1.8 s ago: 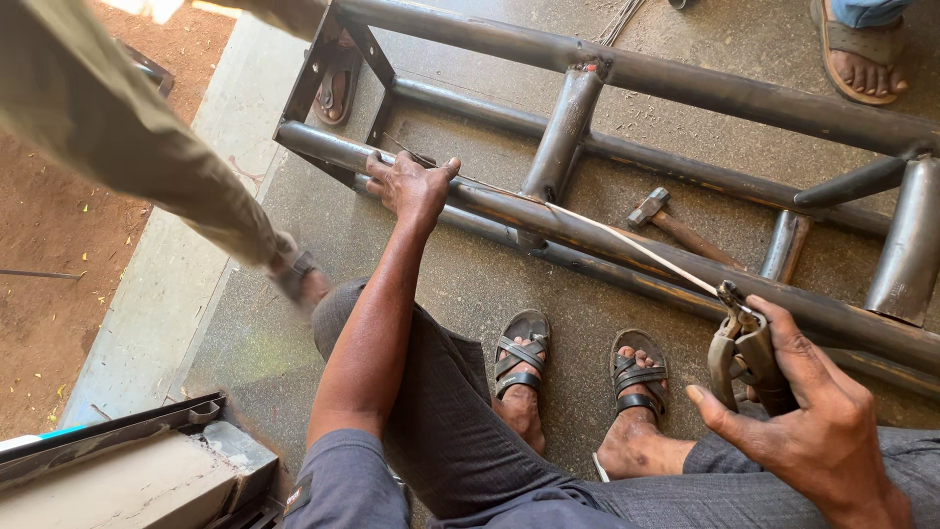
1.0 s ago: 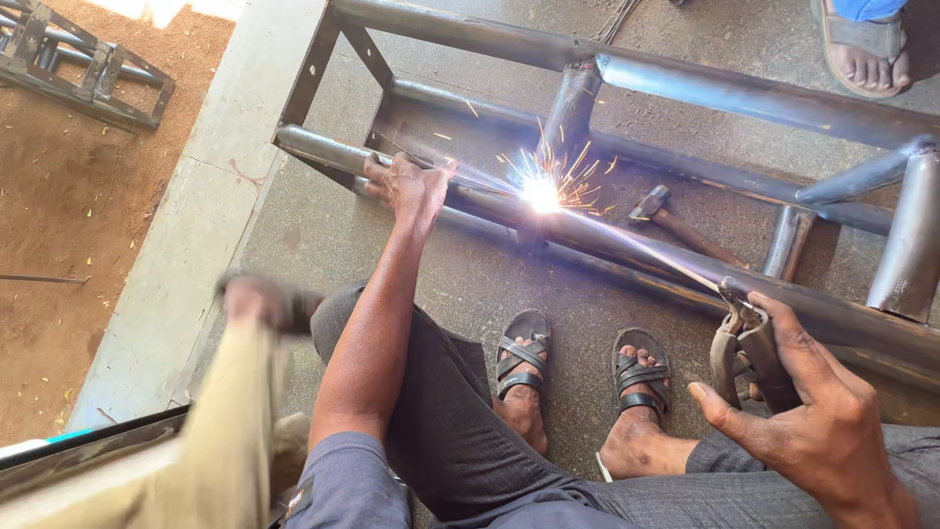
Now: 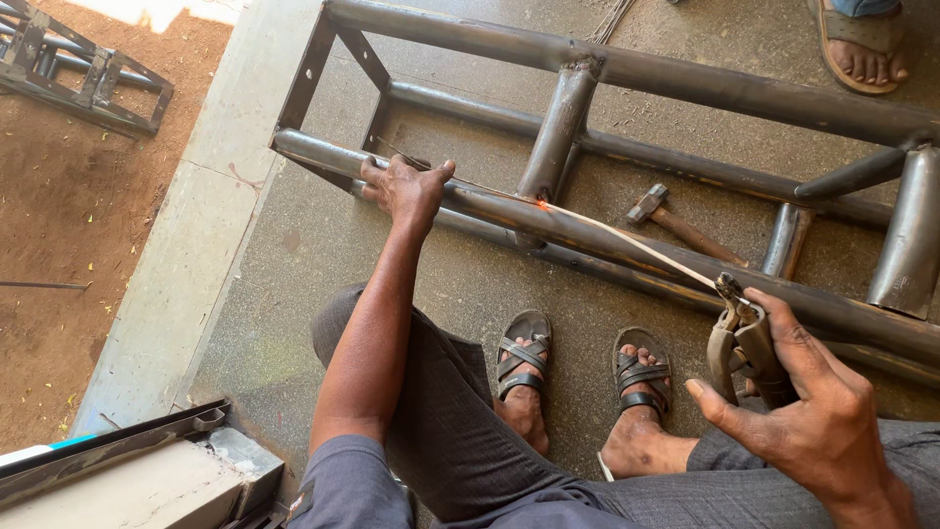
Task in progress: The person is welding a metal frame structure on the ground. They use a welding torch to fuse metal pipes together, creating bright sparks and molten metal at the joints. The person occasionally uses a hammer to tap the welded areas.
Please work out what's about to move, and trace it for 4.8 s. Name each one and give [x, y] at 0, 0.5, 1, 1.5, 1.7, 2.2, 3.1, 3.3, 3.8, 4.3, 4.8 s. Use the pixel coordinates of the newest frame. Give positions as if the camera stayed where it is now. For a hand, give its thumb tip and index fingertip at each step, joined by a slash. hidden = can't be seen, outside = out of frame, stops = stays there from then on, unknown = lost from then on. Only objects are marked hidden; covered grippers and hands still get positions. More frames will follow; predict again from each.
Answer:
welding electrode holder with electrode: [746, 347] [743, 349] [747, 345] [732, 344] [717, 343] [707, 341] [697, 342] [695, 341] [703, 336] [694, 339] [695, 339]
thin dark filler rod: [461, 181] [462, 182] [462, 181] [463, 179] [463, 180] [463, 183] hidden hidden [442, 171] [412, 142] [412, 139]
left hand: [451, 168]/[413, 176] [452, 167]/[417, 175] [452, 167]/[407, 171] [453, 165]/[415, 175] [452, 166]/[417, 173] [453, 168]/[413, 173] [456, 172]/[413, 161] [456, 169]/[418, 163] [436, 151]/[415, 164] [409, 119]/[408, 141] [408, 120]/[405, 137]
right hand: [701, 387]/[762, 288] [700, 389]/[756, 290] [698, 386]/[765, 286] [682, 389]/[746, 283] [671, 386]/[729, 283] [662, 384]/[719, 282] [650, 379]/[706, 277] [655, 380]/[707, 278] [659, 376]/[716, 277] [656, 383]/[709, 282] [654, 382]/[708, 276]

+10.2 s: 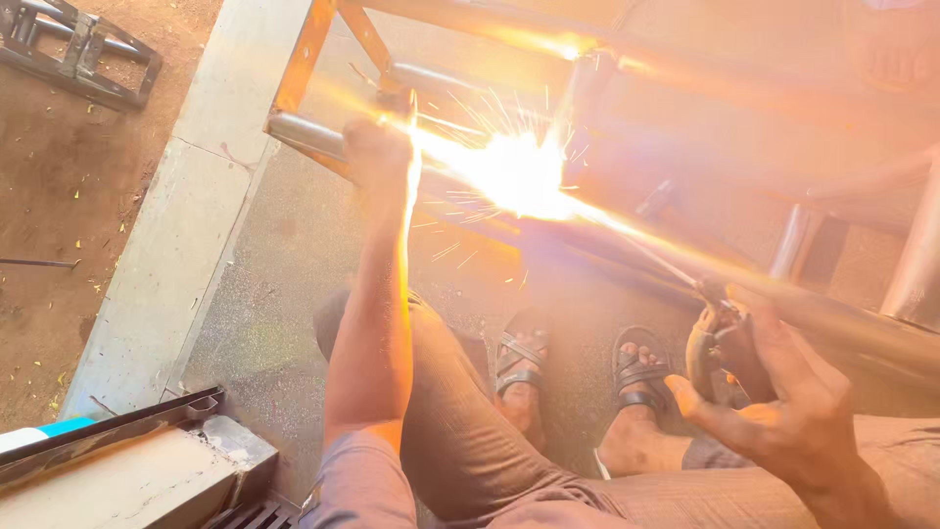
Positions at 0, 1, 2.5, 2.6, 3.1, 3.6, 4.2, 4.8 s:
right hand: [679, 376]/[735, 292] [684, 382]/[748, 282] [680, 385]/[740, 287] [681, 386]/[743, 286] [682, 390]/[738, 289] [682, 388]/[743, 286] [686, 387]/[731, 308] [679, 395]/[744, 288]

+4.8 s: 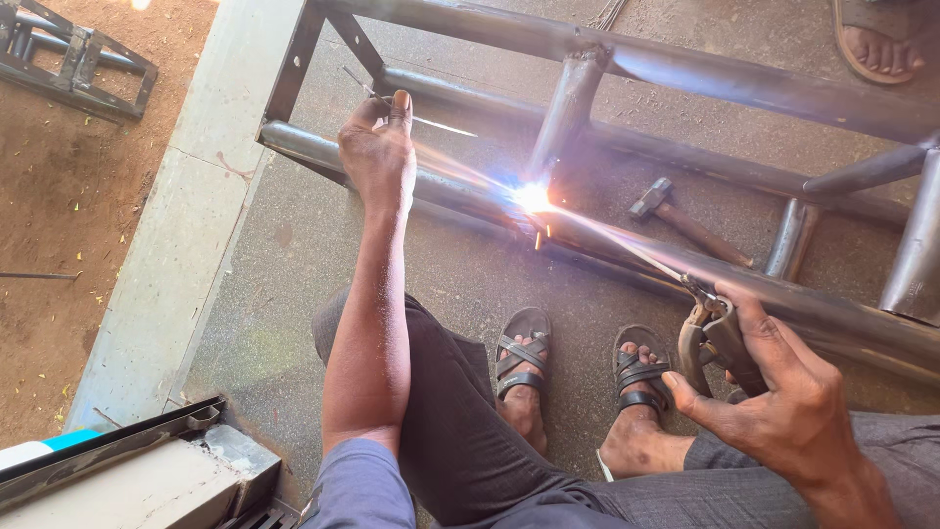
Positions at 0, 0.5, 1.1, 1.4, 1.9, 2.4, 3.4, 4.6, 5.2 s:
welding electrode holder with electrode: [718, 341] [721, 345] [721, 347] [754, 348] outside outside hidden hidden hidden
thin dark filler rod: [408, 116] [411, 117] [412, 117] [411, 115] [502, 82] [841, 90] hidden hidden [605, 424]
low pale metal stool: hidden hidden hidden hidden hidden hidden outside [702, 480] [769, 491]
left hand: [404, 95]/[406, 105] [407, 93]/[409, 105] [410, 95]/[410, 108] [416, 99]/[410, 106] [488, 57]/[492, 66] [847, 58]/[828, 72] [885, 501]/[893, 491] [712, 491]/[700, 474] [668, 451]/[650, 437]
right hand: [673, 383]/[732, 274] [678, 387]/[736, 286] [677, 390]/[739, 284] [694, 377]/[773, 285] outside outside [931, 456]/outside [821, 458]/[823, 445] [805, 468]/[806, 457]

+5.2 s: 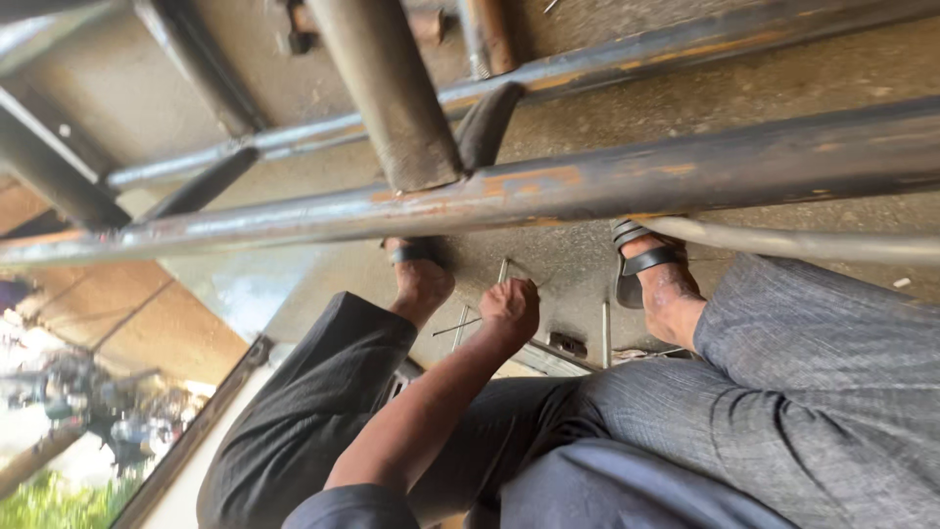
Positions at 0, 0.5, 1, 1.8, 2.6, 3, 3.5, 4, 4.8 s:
welding electrode holder with electrode: hidden hidden hidden hidden [723, 181] [699, 184] [722, 169] [720, 170] [688, 210]
thin dark filler rod: [477, 320] [459, 372] hidden hidden [300, 130] [296, 137] [309, 133] [324, 127] [326, 127]
low pale metal stool: [540, 360] [516, 388] [490, 450] stops
left hand: [546, 305]/[530, 299] [516, 343]/[503, 336] [607, 377]/[586, 366] [460, 221]/[459, 217] [282, 124]/[270, 140] [287, 138]/[237, 130] [285, 126]/[269, 135] [308, 129]/[289, 134] [314, 136]/[285, 142]
right hand: [643, 265]/[651, 245] [635, 262]/[644, 245] [655, 209]/[664, 194] [833, 72]/[843, 52] [668, 256]/[730, 111] [643, 247]/[724, 107] [662, 224]/[751, 87] [658, 229]/[743, 94] [633, 284]/[721, 98]

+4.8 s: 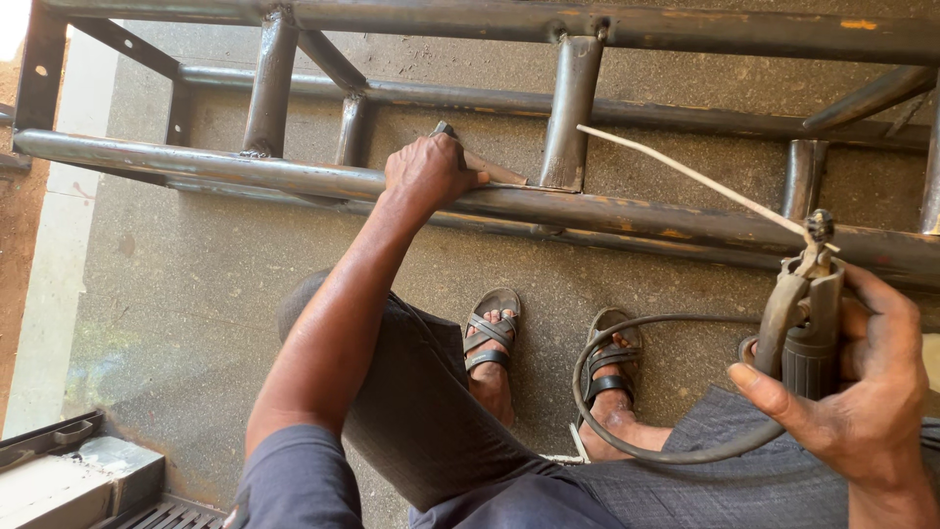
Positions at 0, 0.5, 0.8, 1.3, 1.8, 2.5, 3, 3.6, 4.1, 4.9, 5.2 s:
welding electrode holder with electrode: [803, 323] [789, 346] [793, 350] [791, 345] [807, 376] [787, 355] [794, 354] [790, 359] [796, 361] stops
thin dark filler rod: [496, 182] [497, 183] [495, 182] [492, 181] [487, 185] [480, 192] stops
left hand: [487, 183]/[457, 176] [487, 178]/[452, 164] [482, 178]/[453, 168] [474, 177]/[446, 166] [465, 201]/[441, 172] [470, 187]/[439, 171] [468, 192]/[440, 182] [463, 190]/[442, 177] [462, 193]/[443, 184] [471, 188]/[450, 179] [470, 189]/[450, 181]
right hand: [743, 365]/[843, 265] [722, 399]/[812, 295] [726, 398]/[820, 298] [726, 397]/[813, 293] [741, 428]/[840, 320] [720, 406]/[815, 302] [730, 408]/[818, 301] [727, 412]/[811, 306] [731, 418]/[821, 309] [741, 410]/[831, 306] [738, 410]/[825, 306]

